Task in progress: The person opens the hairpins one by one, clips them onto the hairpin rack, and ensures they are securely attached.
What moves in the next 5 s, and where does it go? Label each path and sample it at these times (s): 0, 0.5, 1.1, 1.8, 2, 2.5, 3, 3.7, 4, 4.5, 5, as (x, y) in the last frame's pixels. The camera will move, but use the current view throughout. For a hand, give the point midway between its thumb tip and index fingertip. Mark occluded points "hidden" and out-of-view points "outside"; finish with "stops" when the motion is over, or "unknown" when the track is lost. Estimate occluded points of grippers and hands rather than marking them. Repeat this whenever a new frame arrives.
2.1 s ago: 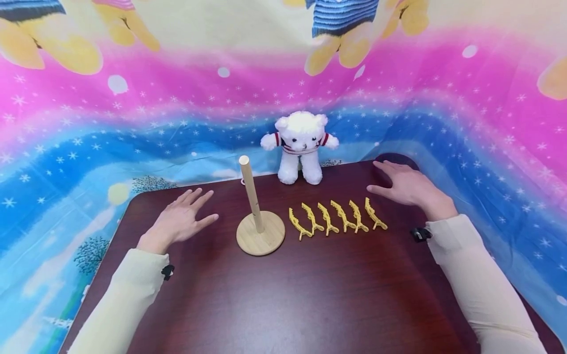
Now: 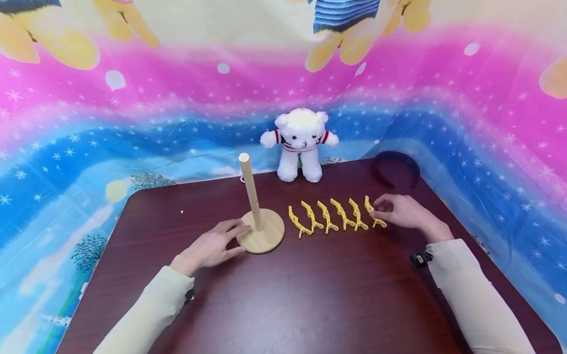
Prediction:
yellow hair clip: (371, 212) (372, 213) (372, 212) (372, 210) (370, 210) (370, 202) (356, 201) (326, 209) (315, 215) (298, 222) (284, 224)
left hand: (249, 240) (254, 246) (255, 248) stops
right hand: (377, 210) (378, 220) (380, 223) (384, 226) (387, 225) (385, 212) (373, 208) (346, 214) (334, 220) (315, 226) (303, 227)

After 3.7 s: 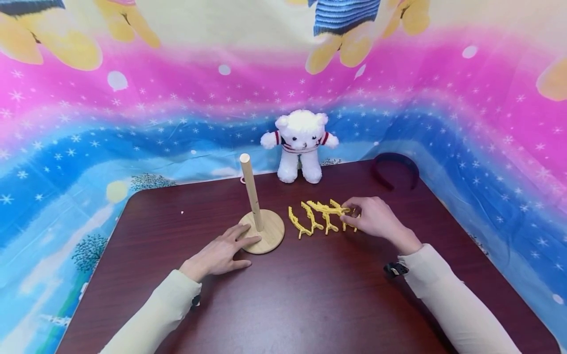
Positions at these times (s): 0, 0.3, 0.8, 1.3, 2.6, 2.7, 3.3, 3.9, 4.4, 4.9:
yellow hair clip: (326, 209) (315, 216) (298, 223) (284, 225) (261, 223) stops
right hand: (346, 214) (333, 221) (314, 226) (303, 227) (279, 225) (279, 225) (279, 222) (281, 221) (293, 217) (308, 214)

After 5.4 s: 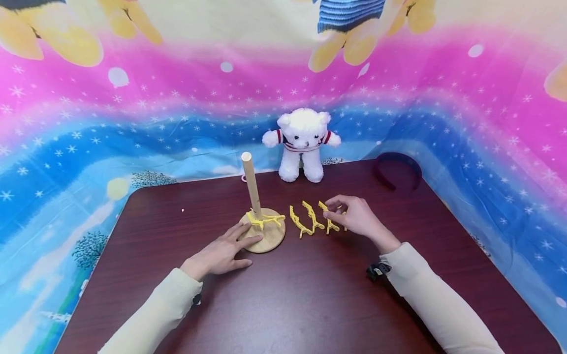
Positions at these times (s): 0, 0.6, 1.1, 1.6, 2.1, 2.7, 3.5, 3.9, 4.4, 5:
yellow hair clip: (358, 214) (358, 214) (358, 214) (359, 213) (360, 213) (363, 213) (358, 206) (352, 204) (340, 200) (320, 201)
right hand: (328, 210) (347, 210) (359, 216) (362, 223) (367, 225) (369, 230) (369, 217) (363, 212) (353, 209) (335, 210)

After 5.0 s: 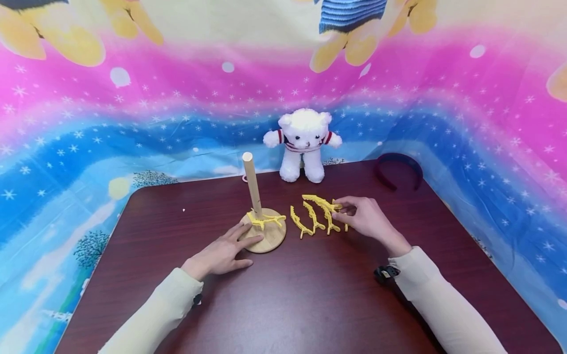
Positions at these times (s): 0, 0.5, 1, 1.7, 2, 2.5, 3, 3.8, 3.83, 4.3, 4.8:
yellow hair clip: (321, 202) (305, 206) (292, 208) (275, 209) (268, 208) (265, 210) stops
right hand: (335, 211) (322, 216) (310, 220) (290, 220) (283, 219) stops

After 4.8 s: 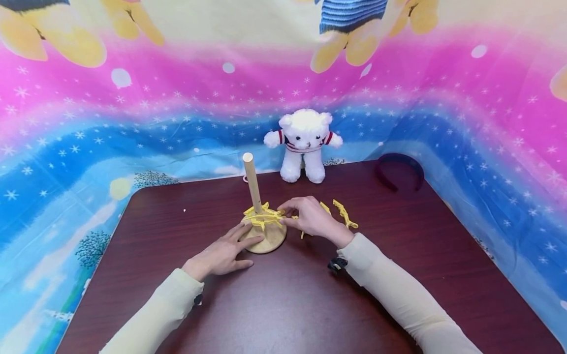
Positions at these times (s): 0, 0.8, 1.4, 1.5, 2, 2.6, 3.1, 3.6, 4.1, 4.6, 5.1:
right hand: (281, 217) (279, 214) (281, 214) (280, 214) (295, 213) (318, 214) (340, 218) (351, 222) (353, 227) (355, 228) (358, 225)

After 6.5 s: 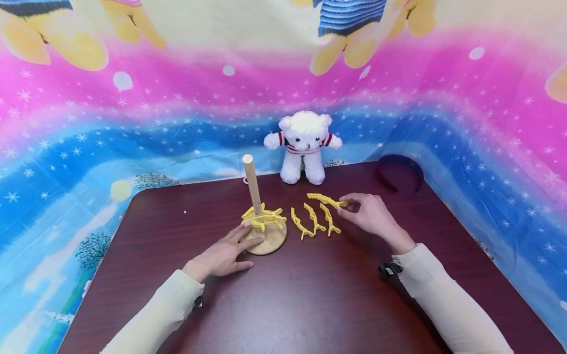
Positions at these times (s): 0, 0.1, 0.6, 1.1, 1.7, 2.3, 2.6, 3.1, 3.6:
yellow hair clip: (326, 201) (323, 200) (307, 200) (291, 202) (277, 203) (265, 203) stops
right hand: (342, 207) (339, 208) (325, 208) (309, 210) (295, 211) (283, 210) stops

